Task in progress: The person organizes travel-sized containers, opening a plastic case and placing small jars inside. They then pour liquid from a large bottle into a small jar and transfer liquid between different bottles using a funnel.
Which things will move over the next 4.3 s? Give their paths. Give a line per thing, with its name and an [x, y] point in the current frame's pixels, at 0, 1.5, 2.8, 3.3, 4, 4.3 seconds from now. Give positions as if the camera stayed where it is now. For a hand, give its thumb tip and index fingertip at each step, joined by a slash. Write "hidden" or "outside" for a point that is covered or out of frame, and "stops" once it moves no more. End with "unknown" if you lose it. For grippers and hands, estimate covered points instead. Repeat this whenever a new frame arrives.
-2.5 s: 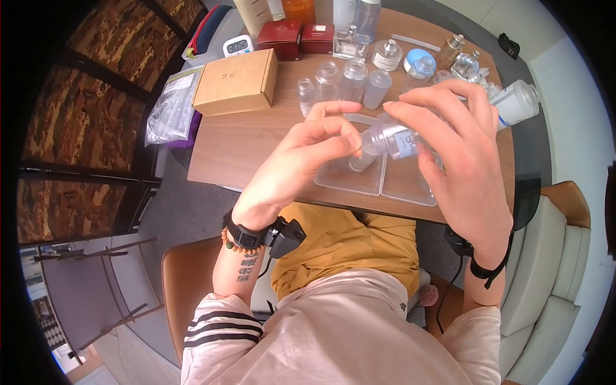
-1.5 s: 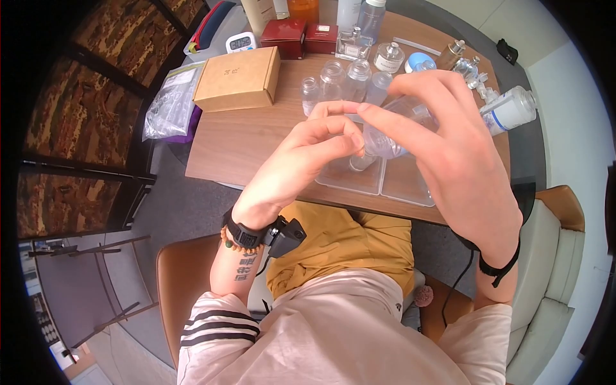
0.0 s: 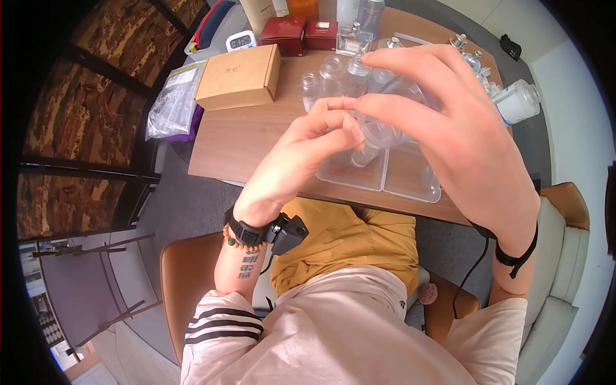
small clear plastic funnel: [371, 138] [373, 132] [318, 129] [316, 139] stops
clear bottle with blue label: [393, 117] [450, 152] [432, 166] [424, 163] stops
left hand: [355, 135]/[362, 149] [349, 130]/[353, 146] [306, 138]/[311, 142] [300, 139]/[308, 148] [296, 131]/[303, 142] [299, 132]/[306, 141]
right hand: [414, 125]/[369, 102] [437, 173]/[459, 132] [415, 176]/[437, 143] [413, 176]/[429, 145] stops

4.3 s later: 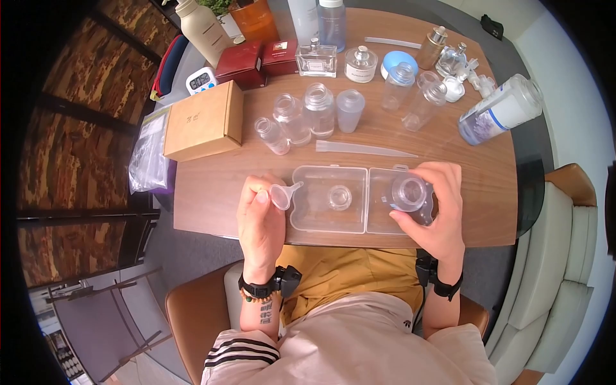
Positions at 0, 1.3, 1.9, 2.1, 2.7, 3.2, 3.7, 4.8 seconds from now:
small clear plastic funnel: [282, 195] [292, 192] [310, 190] [301, 195] [295, 197] [321, 196] [319, 196] [325, 197]
small slim clear bottle: [339, 197] [339, 197] [339, 197] [339, 197] [359, 185] [378, 148] [285, 62] [255, 112]
left hand: [261, 191]/[272, 197] [274, 194]/[281, 201] [295, 199]/[293, 202] [278, 193]/[286, 201] [271, 187]/[281, 203] [302, 203]/[306, 208] [308, 210]/[305, 211] [312, 209]/[309, 208]
right hand: [398, 210]/[412, 175] [478, 196]/[461, 216] [370, 223]/[364, 188] [346, 218]/[325, 183] [373, 207]/[355, 168] [398, 162]/[379, 121] [297, 53]/[287, 19] [247, 89]/[241, 75]

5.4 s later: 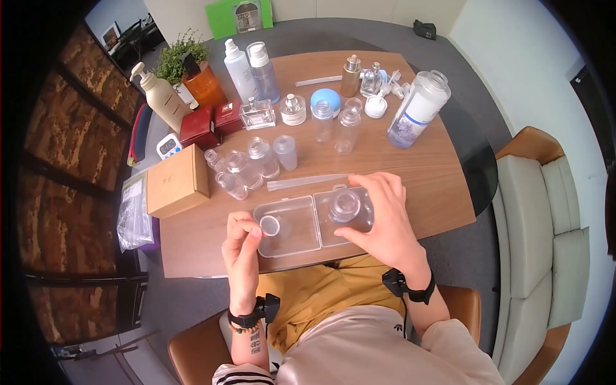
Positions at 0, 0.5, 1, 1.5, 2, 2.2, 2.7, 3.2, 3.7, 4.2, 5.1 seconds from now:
small clear plastic funnel: [269, 226] [285, 222] [291, 225] stops
clear bottle with blue label: [345, 206] [328, 216] [294, 229] stops
large clear Dove bottle: [418, 111] [418, 111] [418, 111] [418, 111] [418, 111] [418, 111] [419, 108] [421, 125] [391, 171] [337, 227] [335, 230]
left hand: [260, 230]/[262, 236] [269, 231]/[275, 235] [278, 233]/[280, 235] [240, 215]/[248, 229] [236, 211]/[241, 222] [231, 211]/[240, 221] [222, 213]/[232, 221] [228, 215]/[234, 219] [264, 221]/[267, 229] [277, 234]/[275, 235] [284, 226]/[281, 228]
right hand: [342, 230]/[354, 179] [331, 231]/[332, 198] [299, 244]/[296, 214] [346, 370]/[356, 342] outside/[387, 354] [457, 187]/[443, 177] [398, 108]/[431, 87] [408, 139]/[415, 105] [370, 206]/[389, 148] [358, 246]/[324, 197] [334, 274]/[325, 209]

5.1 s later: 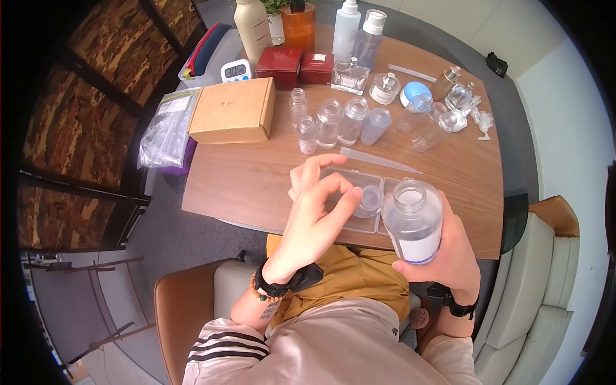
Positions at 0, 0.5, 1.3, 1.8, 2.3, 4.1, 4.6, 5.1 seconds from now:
large clear Dove bottle: [414, 221] [410, 225] [415, 210] [413, 206] [414, 206] hidden hidden hidden
right hand: [395, 264]/[410, 198] [395, 265]/[405, 199] [424, 235]/[420, 180] [429, 232]/[422, 177] [431, 232]/[423, 177] unknown

